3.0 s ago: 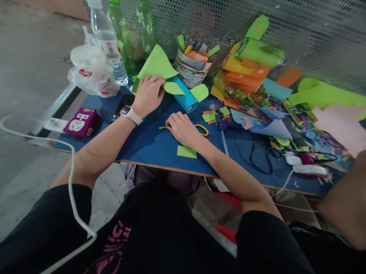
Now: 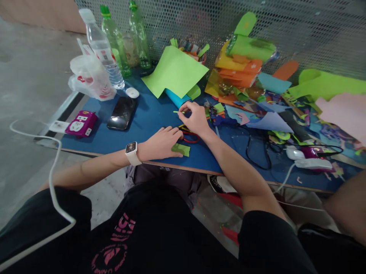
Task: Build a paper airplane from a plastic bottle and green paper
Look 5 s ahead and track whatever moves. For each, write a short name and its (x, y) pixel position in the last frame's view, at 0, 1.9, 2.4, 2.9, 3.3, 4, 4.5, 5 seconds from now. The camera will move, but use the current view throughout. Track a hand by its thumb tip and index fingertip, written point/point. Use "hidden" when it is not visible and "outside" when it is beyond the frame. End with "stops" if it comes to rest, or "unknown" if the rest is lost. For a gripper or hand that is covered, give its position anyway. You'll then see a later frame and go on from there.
large green paper sheet: (174, 72) (174, 72) (174, 72) (174, 72) (174, 72) (172, 73) (179, 68) (172, 62)
small green paper rectangle: (181, 150) (181, 145) (181, 143) (195, 69) (201, 49) hidden hidden hidden
thin green paper strip: (178, 112) (168, 122) stops
left hand: (182, 152)/(180, 141) (181, 148)/(177, 141) (181, 147)/(175, 143) (201, 80)/(184, 83) (192, 81)/(190, 66) (188, 96)/(189, 71) (167, 72)/(164, 58) (166, 93)/(161, 62)

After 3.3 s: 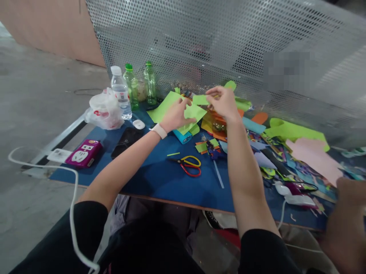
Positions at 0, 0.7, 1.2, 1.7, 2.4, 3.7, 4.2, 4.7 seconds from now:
large green paper sheet: (173, 108) (175, 111) (181, 108) (175, 103) (178, 94) (168, 102) (167, 105) (166, 105)
left hand: (193, 120)/(191, 109) (188, 131)/(189, 112) (171, 111)/(169, 99) (170, 127)/(165, 101) (175, 115)/(174, 96) (170, 116)/(172, 107) (168, 131)/(178, 124) (173, 127)/(179, 131)
right hand: (199, 93)/(204, 95) (203, 111)/(206, 108) (192, 100)/(194, 97) (185, 70)/(185, 68) (200, 71)/(195, 79) (175, 161)/(171, 153) (170, 172)/(169, 170) (167, 173)/(170, 170)

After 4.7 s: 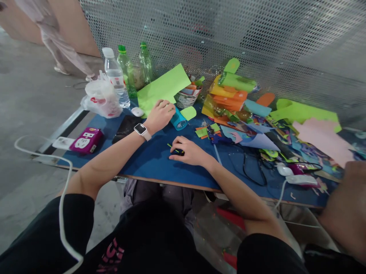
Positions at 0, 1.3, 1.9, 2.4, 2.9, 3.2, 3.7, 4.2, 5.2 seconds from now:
large green paper sheet: (164, 89) (164, 86) (164, 86) (164, 87) (163, 82) (154, 65) (155, 77) (156, 81) (158, 73)
blue-wrapped bottle with green wings: (178, 119) (173, 122) (175, 127) (175, 125) stops
left hand: (172, 112)/(179, 117) (149, 87)/(162, 104) (161, 98)/(163, 105) (157, 117)/(159, 110) (158, 119)/(159, 113) (162, 111)/(162, 94) (161, 111)/(163, 93) (155, 106)/(151, 89) (152, 67)/(153, 65)
right hand: (167, 157)/(171, 155) (181, 124)/(186, 130) (182, 133)/(187, 139) (173, 138)/(182, 126) (173, 137)/(185, 123) (172, 136)/(185, 124) (173, 137)/(183, 127) (173, 136)/(183, 129) (175, 135)/(184, 137)

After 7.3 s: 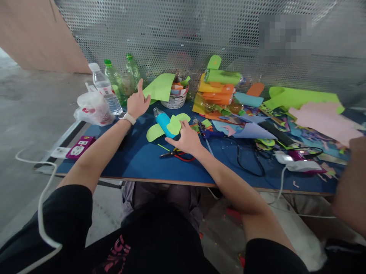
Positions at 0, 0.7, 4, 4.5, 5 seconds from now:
large green paper sheet: (160, 88) (145, 100) stops
left hand: (153, 96)/(145, 82) (158, 128)/(161, 121) unknown
right hand: (165, 138)/(174, 124) (160, 129)/(170, 126) (180, 121)/(181, 116) (180, 120)/(180, 115) (179, 120)/(179, 111)

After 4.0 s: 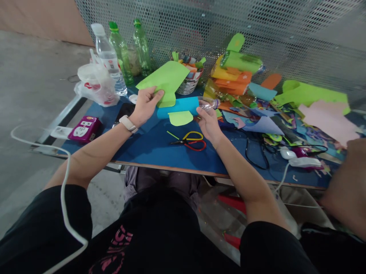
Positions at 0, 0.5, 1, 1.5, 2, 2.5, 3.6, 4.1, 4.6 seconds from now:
blue-wrapped bottle with green wings: (183, 107) (182, 107) (183, 105) (189, 99) (190, 99) (189, 100) (192, 99) (193, 98) (215, 92)
right hand: (196, 107)/(193, 103) (196, 107)/(192, 101) (196, 106)/(192, 96) (205, 102)/(203, 97) (208, 100)/(203, 100) (208, 99)/(203, 100) (208, 98)/(204, 99) (212, 97)/(206, 98) (220, 98)/(211, 98)

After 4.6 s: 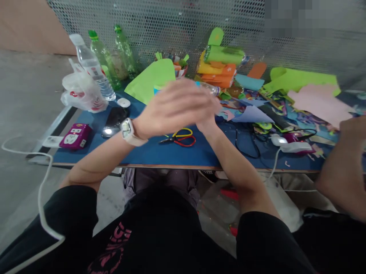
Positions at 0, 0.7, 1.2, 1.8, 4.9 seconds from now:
blue-wrapped bottle with green wings: (197, 88) (178, 96) (174, 97) (166, 87) (170, 84)
dark blue hot glue gun: hidden hidden hidden (203, 117) (205, 96)
left hand: (193, 124)/(219, 121) (162, 100)/(165, 100) (170, 105)/(175, 101) (159, 88)/(162, 87) (152, 85)/(158, 93)
right hand: (202, 93)/(195, 94) (188, 98)/(192, 92) (188, 99)/(190, 93) (196, 108)/(199, 104) (186, 104)/(195, 105)

